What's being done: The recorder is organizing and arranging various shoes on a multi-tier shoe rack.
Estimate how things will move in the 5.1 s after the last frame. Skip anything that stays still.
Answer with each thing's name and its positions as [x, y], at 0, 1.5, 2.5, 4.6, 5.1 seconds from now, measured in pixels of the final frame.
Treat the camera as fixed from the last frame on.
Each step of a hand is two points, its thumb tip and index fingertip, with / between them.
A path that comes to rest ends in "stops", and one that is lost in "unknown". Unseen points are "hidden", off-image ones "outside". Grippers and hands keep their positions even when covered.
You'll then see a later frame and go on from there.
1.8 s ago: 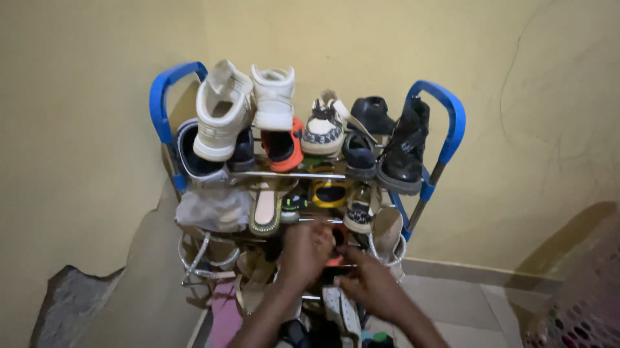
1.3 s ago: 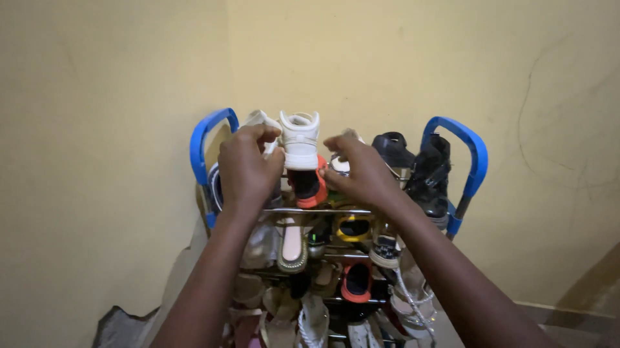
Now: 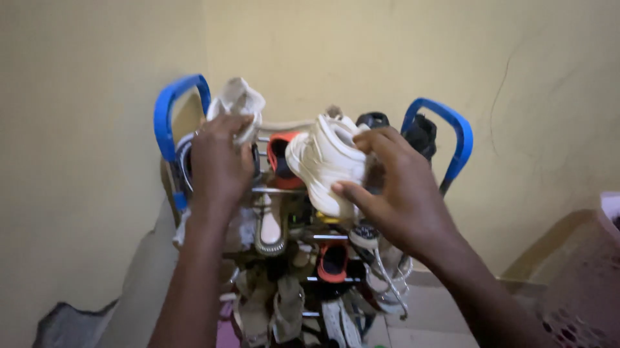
white high-top sneaker: [326, 166] outside hidden hidden hidden
white high-top sneaker: [235, 108] [233, 105] [247, 119] hidden outside
left hand: [245, 144]/[249, 122] [244, 149]/[236, 123] [237, 135]/[204, 99] unknown
right hand: [335, 186]/[354, 148] outside [232, 153]/[231, 129] unknown

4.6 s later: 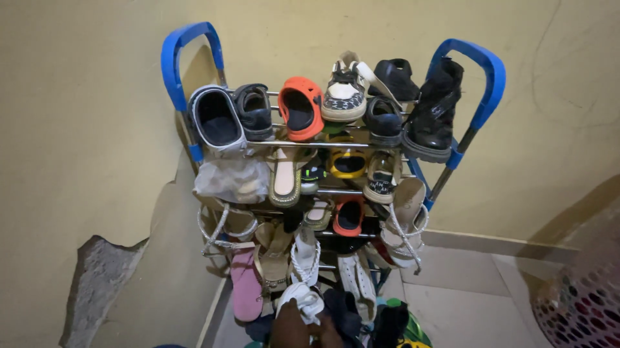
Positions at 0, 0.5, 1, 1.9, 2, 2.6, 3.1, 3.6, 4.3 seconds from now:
black ankle boot: [433, 111] [433, 111] [433, 111] [434, 111] [435, 111] [442, 109] [452, 119] [458, 144] [446, 273]
small dark grey shoe: [384, 121] [384, 121] [384, 121] [385, 115] [389, 117] [394, 122] [402, 129] [412, 146] [404, 287]

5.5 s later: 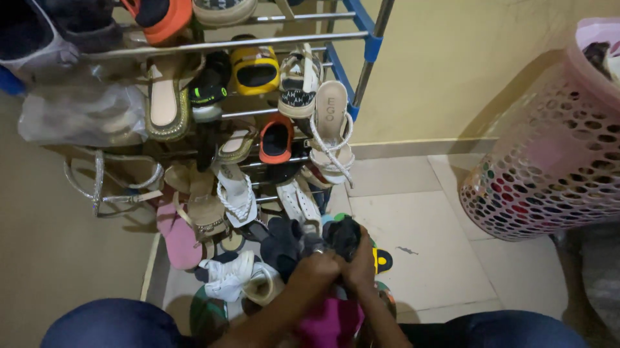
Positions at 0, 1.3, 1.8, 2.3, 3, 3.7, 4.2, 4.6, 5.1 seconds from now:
black ankle boot: [343, 240] [342, 262] [342, 257] [343, 247] [345, 244] [339, 268] [325, 285] [341, 248] [355, 256]
small dark grey shoe: [312, 244] [312, 257] [314, 253] [313, 251] [314, 250] [309, 270] [306, 266] [318, 248] [327, 247]
left hand: [330, 270]/[333, 266] [299, 284]/[296, 277] [307, 277]/[311, 269] [302, 281]/[315, 262] [309, 279]/[313, 267] [266, 184]/[258, 158] [261, 175]/[255, 160] [317, 267]/[318, 249] [315, 267]/[317, 245]
right hand: [334, 254]/[358, 225] [325, 270]/[342, 236] [318, 271]/[334, 239] [324, 266]/[324, 240] [318, 267]/[322, 238] [307, 285]/[320, 245] [313, 260]/[317, 232] [322, 269]/[320, 248] [319, 264]/[318, 241]

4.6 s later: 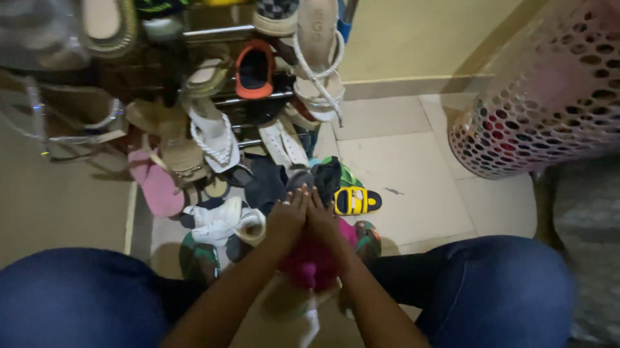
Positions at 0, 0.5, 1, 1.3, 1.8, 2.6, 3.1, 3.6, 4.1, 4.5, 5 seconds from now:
white high-top sneaker: [215, 220] [215, 220] [215, 220] [215, 220] [215, 220] [207, 223] [217, 223] [243, 237] [243, 227] [234, 241] [234, 241]
black ankle boot: [325, 186] [335, 186] [326, 180] [323, 180] [305, 216] stops
small dark grey shoe: [299, 184] [320, 185] [301, 185] [295, 181] [288, 183] [278, 210] stops
magenta cloth cap: [314, 259] [314, 259] [314, 259] [314, 259] [314, 259] [300, 252] [310, 241] [310, 246] [324, 279] [317, 290] [309, 306]
left hand: [301, 209]/[302, 191] [298, 209]/[301, 187] [299, 205]/[305, 186] [297, 205]/[301, 187] [296, 217]/[287, 187] [264, 209]/[220, 203] [273, 224]/[239, 205] [269, 239]/[250, 224] [291, 229]/[278, 213] [307, 231]/[299, 210] [295, 209]/[284, 183]
right hand: [307, 213]/[305, 193] [303, 207]/[303, 184] [302, 207]/[306, 185] [308, 203]/[309, 183] [325, 222]/[337, 203] [330, 202]/[315, 209] [336, 199]/[321, 205] [339, 199]/[323, 207] [321, 252]/[318, 253] [309, 258]/[307, 259] [313, 253]/[313, 243]

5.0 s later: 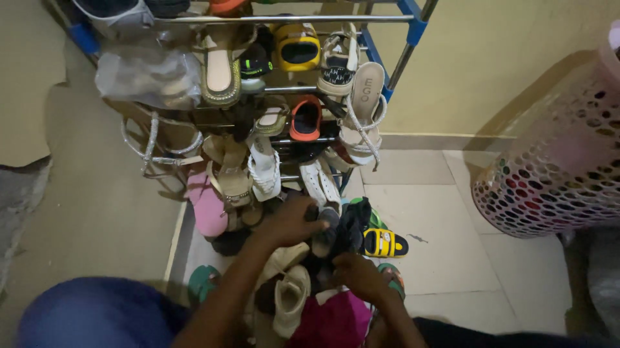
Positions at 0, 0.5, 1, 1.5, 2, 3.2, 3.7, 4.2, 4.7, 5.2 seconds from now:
orange clog: [229, 6] [229, 6] [229, 6] outside outside [287, 216] [290, 267] hidden hidden hidden
white and black patterned sandal: hidden outside outside outside outside [333, 220] hidden hidden hidden hidden
navy clog with white trim: [111, 15] [111, 15] [111, 15] [111, 15] [111, 15] [111, 15] [111, 15] [111, 15] [111, 15] outside
small dark grey shoe: [169, 8] [169, 8] [169, 8] [169, 8] [169, 8] [169, 8] [169, 8] [169, 8] [169, 8] outside
left hand: [325, 228]/[315, 204] [298, 189]/[287, 166] [218, 92]/[209, 70] outside outside [277, 255]/[276, 231] [303, 305]/[302, 290] [246, 216]/[242, 196] [95, 29]/outside [83, 16]/outside
right hand: [335, 274]/[335, 265] [337, 225]/[338, 213] [304, 70]/[302, 58] outside [241, 2]/outside [322, 266]/[342, 200] unknown

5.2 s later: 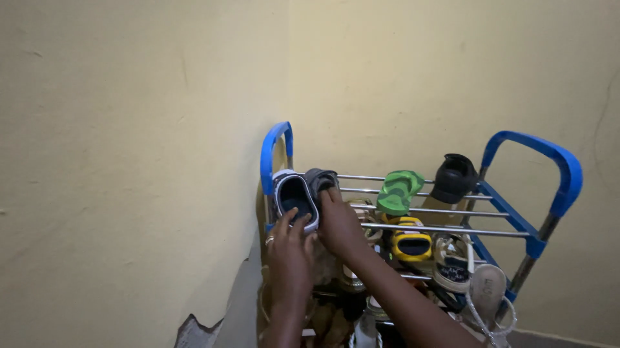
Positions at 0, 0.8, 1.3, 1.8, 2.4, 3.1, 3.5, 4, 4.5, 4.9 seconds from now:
navy clog with white trim: [295, 200] [353, 194] [454, 294] outside outside outside outside outside outside outside
small dark grey shoe: [323, 184] [395, 180] [517, 288] outside outside outside outside outside stops
left hand: [309, 241]/[304, 211] [369, 262]/[372, 235] outside outside outside outside outside outside outside outside
right hand: [318, 225]/[320, 201] [391, 244]/[391, 210] outside/[522, 319] outside outside outside outside outside outside outside

